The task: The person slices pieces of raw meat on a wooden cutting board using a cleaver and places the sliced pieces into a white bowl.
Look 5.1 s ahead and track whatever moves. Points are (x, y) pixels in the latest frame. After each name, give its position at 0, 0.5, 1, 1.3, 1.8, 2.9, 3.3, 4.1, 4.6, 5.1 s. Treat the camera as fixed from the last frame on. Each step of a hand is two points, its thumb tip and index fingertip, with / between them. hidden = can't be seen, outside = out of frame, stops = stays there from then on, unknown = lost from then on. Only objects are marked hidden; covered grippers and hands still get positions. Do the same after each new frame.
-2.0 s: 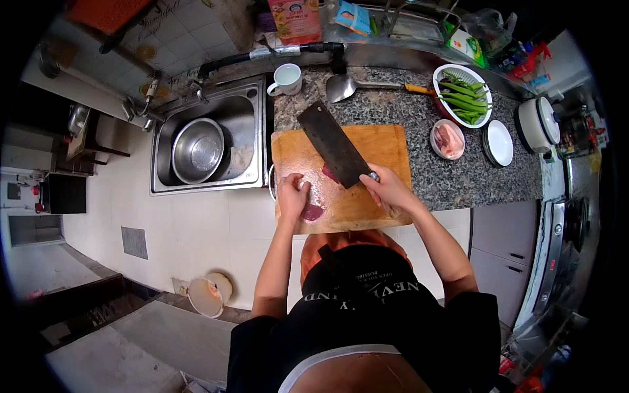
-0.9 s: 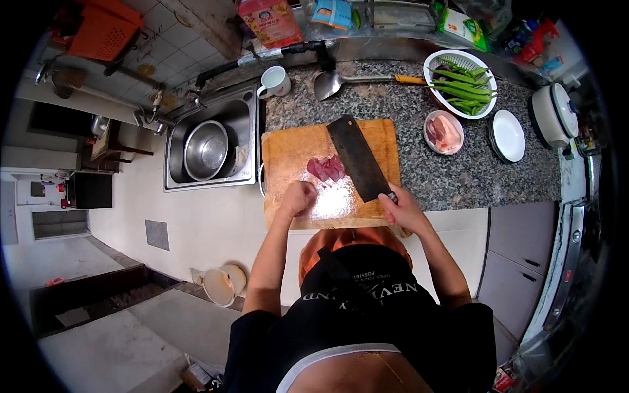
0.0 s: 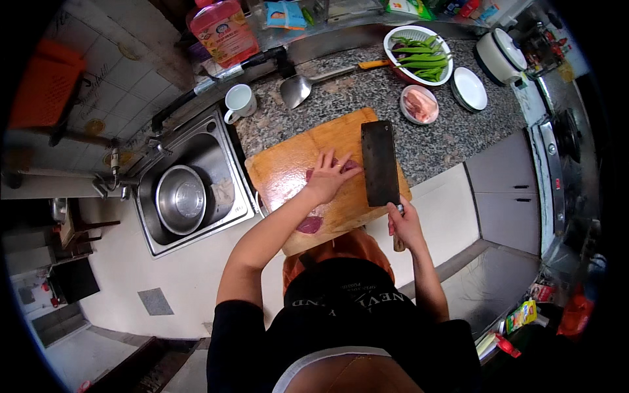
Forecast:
cleaver with wooden handle: (380, 167) (392, 185) (378, 170) (388, 166) (382, 161) (349, 173) (331, 161) (377, 164) stops
small piece of raw red meat: hidden hidden hidden hidden hidden (344, 158) (344, 158) (344, 158) (345, 161) (356, 177)
chunk of raw red meat: (304, 184) (289, 189) stops
chunk of raw red meat: (327, 170) (327, 170) (317, 162) (302, 178) (309, 166) (336, 175) (310, 174) stops
chunk of raw red meat: (351, 166) (324, 184) stops
left hand: (333, 182)/(357, 165) (290, 173)/(291, 165) (316, 170)/(311, 158) (286, 171)/(281, 171) (289, 163)/(288, 163) (335, 180)/(327, 175) (312, 177)/(308, 175) (328, 158)/(327, 155) (343, 167)/(338, 163) (348, 189)/(342, 184)
right hand: (388, 204)/(387, 207) (395, 219)/(393, 223) (388, 206)/(388, 209) (399, 201)/(397, 202) (401, 192)/(399, 191) (375, 197)/(376, 193) (353, 183)/(354, 177) (397, 191)/(398, 187) (398, 186)/(397, 179) (398, 187)/(397, 178)

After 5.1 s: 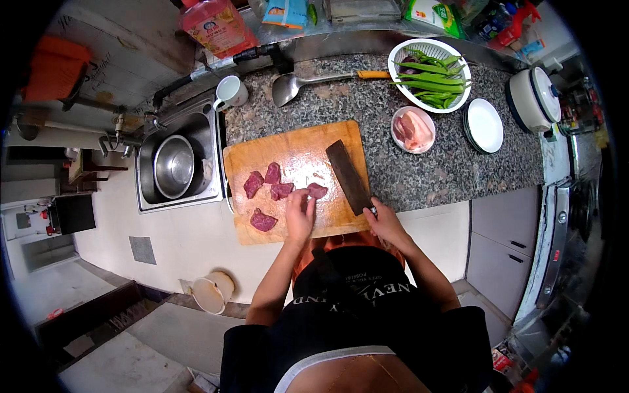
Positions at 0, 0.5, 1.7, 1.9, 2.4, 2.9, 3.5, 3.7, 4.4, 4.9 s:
cleaver with wooden handle: (349, 179) (334, 184) (332, 205) (337, 207) (323, 199) (318, 187) (333, 205) (335, 205) (337, 205) (319, 187)
left hand: (313, 199)/(308, 193) (320, 198)/(321, 192) (315, 205)/(316, 196) (316, 204)/(316, 195) (315, 203)/(316, 195) (316, 200)/(318, 195) (316, 201)/(316, 191) (316, 201)/(316, 192) (316, 201)/(317, 192) (318, 198)/(318, 197)
right hand: (365, 210)/(369, 200) (364, 218)/(361, 203) (367, 230)/(361, 215) (369, 232)/(363, 216) (364, 226)/(357, 211) (355, 213)/(349, 201) (369, 229)/(364, 217) (371, 231)/(364, 218) (369, 228)/(364, 216) (356, 212)/(352, 203)

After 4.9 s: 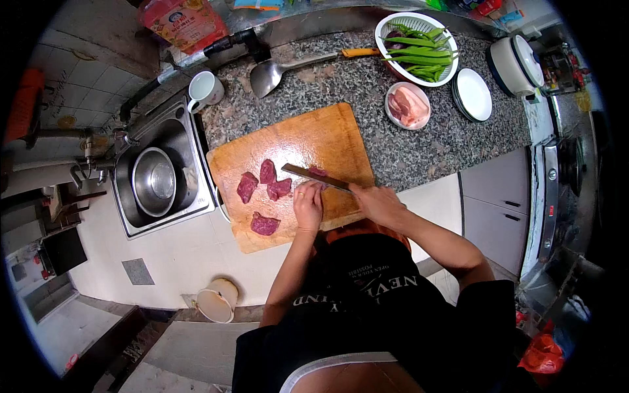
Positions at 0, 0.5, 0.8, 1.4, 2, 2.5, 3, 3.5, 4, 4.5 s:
cleaver with wooden handle: (318, 178) (338, 155) (329, 181) (334, 194) (338, 194) (333, 192) (324, 188) (340, 197) (339, 195) (331, 190)
right hand: (362, 198)/(355, 189) (374, 180)/(369, 171) (372, 198)/(365, 186) (378, 212)/(373, 204) (382, 215)/(375, 205) (375, 210)/(369, 202) (369, 205)/(366, 200) (385, 216)/(384, 212) (382, 216)/(380, 212) (373, 210)/(371, 205)

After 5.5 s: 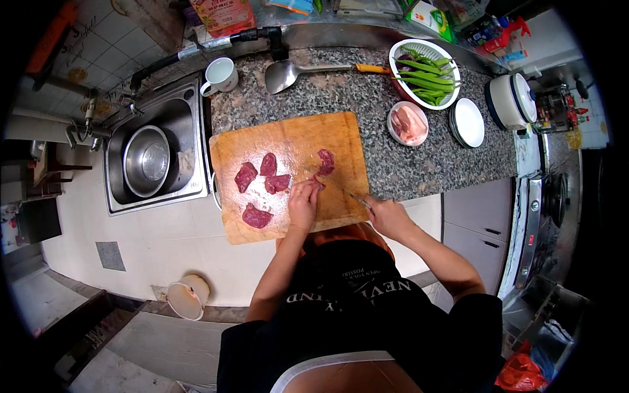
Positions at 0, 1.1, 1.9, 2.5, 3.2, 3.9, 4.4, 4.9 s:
cleaver with wooden handle: (342, 190) (333, 200) (332, 173) (333, 198) (332, 194) (335, 200) (312, 190) (339, 184)
small piece of raw red meat: (318, 185) (317, 182) (318, 184) (326, 163) stops
right hand: (370, 209)/(369, 203) (365, 227)/(363, 220) (365, 205)/(362, 198) (369, 223)/(368, 220) (368, 216)/(362, 209) (370, 227)/(365, 221) (352, 219)/(347, 212) (374, 216)/(370, 208)

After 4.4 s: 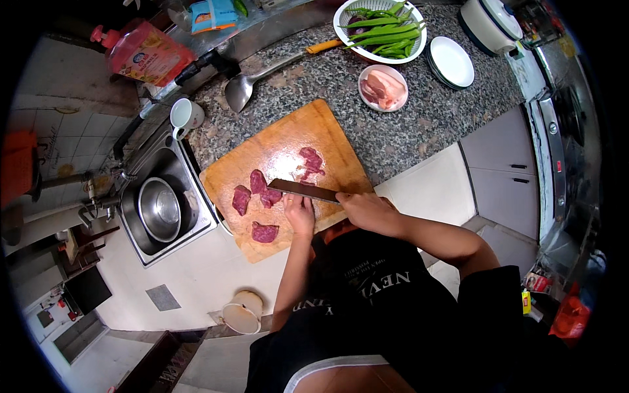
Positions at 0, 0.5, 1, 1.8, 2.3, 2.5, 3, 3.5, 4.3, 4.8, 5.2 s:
cleaver with wooden handle: (307, 191) (329, 177) (344, 173) (341, 184) (341, 181) (343, 185) (351, 167) (342, 178) (404, 121) (468, 88) (486, 92)
small piece of raw red meat: (311, 162) (311, 162) (311, 162) (305, 181) (310, 171) (310, 172) (301, 174) (303, 173) (369, 95) (438, 69) (434, 73)
left hand: (306, 196)/(305, 190) (307, 193)/(306, 190) (306, 190)/(304, 188) (309, 184)/(305, 173) (315, 176)/(306, 166) (314, 175)/(301, 166) (305, 187)/(286, 174) (304, 181)/(299, 162) (376, 105)/(375, 84) (435, 76)/(435, 65) (425, 75)/(414, 67)
right hand: (355, 207)/(350, 201) (375, 198)/(370, 190) (381, 200)/(379, 190) (377, 206)/(376, 199) (383, 199)/(380, 195) (388, 198)/(385, 193) (382, 195)/(379, 192) (361, 205)/(362, 207) (416, 156)/(413, 155) (474, 114)/(471, 113) (490, 118)/(490, 118)

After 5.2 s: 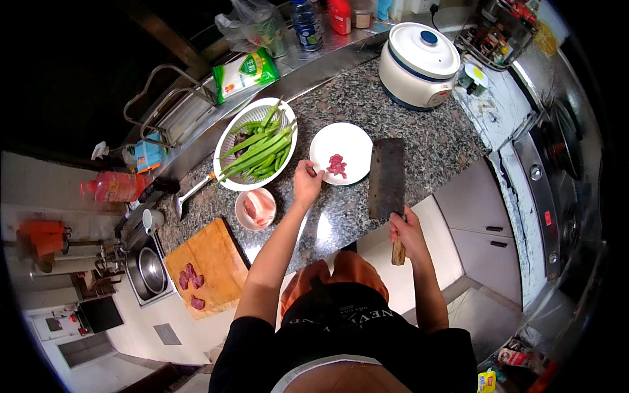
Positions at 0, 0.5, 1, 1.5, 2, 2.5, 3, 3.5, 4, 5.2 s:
cleaver with wooden handle: (387, 181) (390, 188) (389, 186) (360, 183) (295, 247) (281, 240) (236, 243) (232, 257) (212, 277) (207, 277)
white bowl: (341, 153) (341, 153) (337, 158) (213, 223) (201, 205) stops
small piece of raw red meat: (337, 166) (337, 165) (335, 169) (219, 233) (203, 213) (198, 213) stops
left hand: (324, 172)/(312, 166) (321, 169)/(312, 162) (318, 171)/(310, 170) (214, 234)/(212, 230) (205, 212)/(198, 214) (194, 223)/(195, 226) (209, 281)/(199, 278) (217, 281)/(211, 279) (209, 291)/(204, 280) (208, 290)/(203, 285)
right hand: (391, 214)/(391, 213) (397, 221)/(397, 217) (401, 215)/(402, 211) (368, 223)/(372, 222) (302, 288)/(304, 282) (291, 281)/(291, 274) (256, 273)/(255, 268) (248, 286)/(247, 282) (231, 285)/(227, 277) (225, 279)/(222, 275)

